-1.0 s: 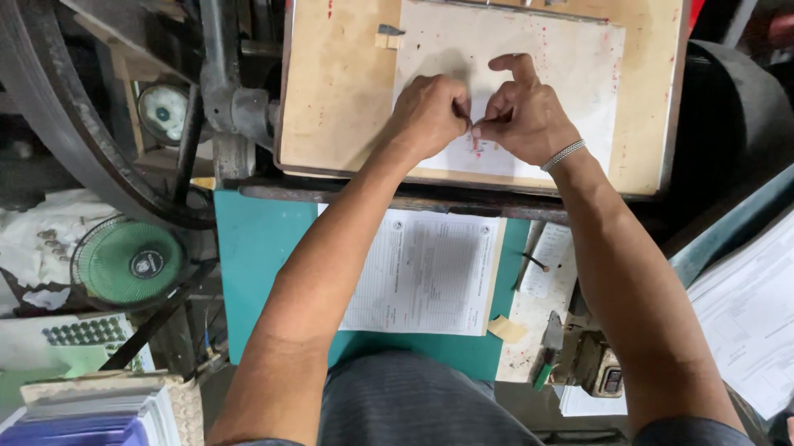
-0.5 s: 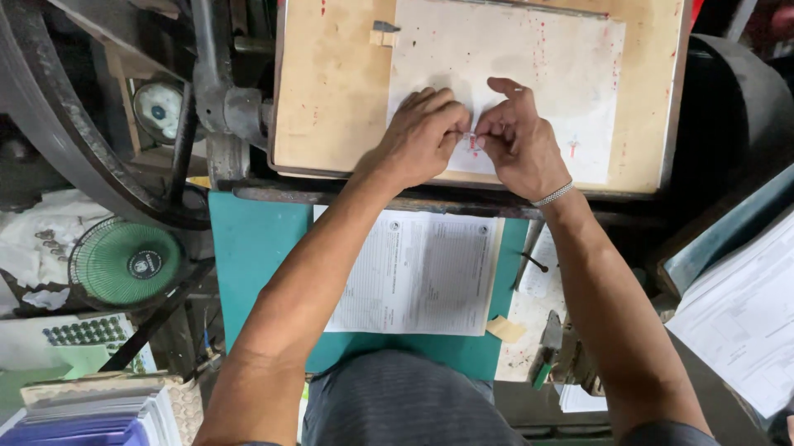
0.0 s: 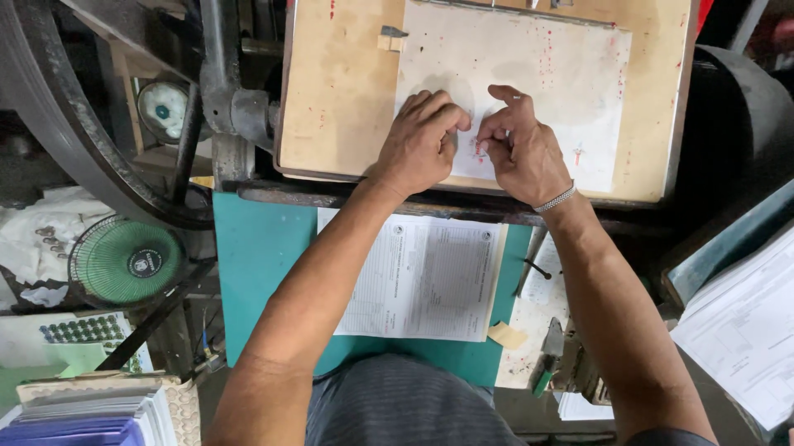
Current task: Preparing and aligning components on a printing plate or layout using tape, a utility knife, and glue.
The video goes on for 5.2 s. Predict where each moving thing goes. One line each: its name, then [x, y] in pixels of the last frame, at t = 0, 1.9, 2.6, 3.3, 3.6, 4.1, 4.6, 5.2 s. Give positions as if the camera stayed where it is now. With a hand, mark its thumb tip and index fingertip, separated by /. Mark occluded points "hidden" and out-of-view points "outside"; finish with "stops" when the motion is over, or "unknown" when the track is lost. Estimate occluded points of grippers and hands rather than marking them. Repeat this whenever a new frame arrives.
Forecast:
hinged frisket frame with strings and card strips: hidden [516, 3] [484, 84] [487, 88] [486, 91] hidden hidden hidden
left hand: [444, 134]/[460, 127] [278, 62]/[242, 88] [384, 144]/[378, 137] [467, 115]/[474, 118] [423, 134]/[441, 114] [254, 325]/[234, 311] [270, 328]/[242, 309] [273, 325]/[241, 311]
right hand: [493, 142]/[497, 95] [779, 198]/outside [649, 182]/[695, 160] [649, 179]/[698, 157] [664, 179]/[713, 158] [676, 315]/[690, 299] [506, 396]/[516, 382] [507, 395]/[522, 376]

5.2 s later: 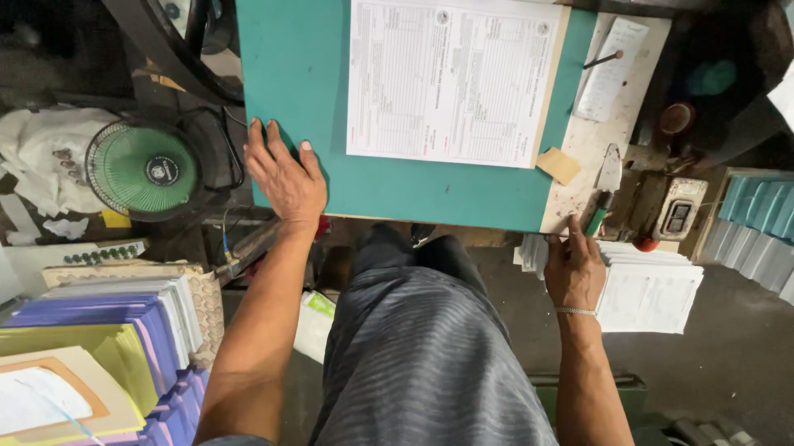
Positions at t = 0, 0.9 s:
right hand: [556, 237]/[573, 215] [661, 228]/[693, 224]

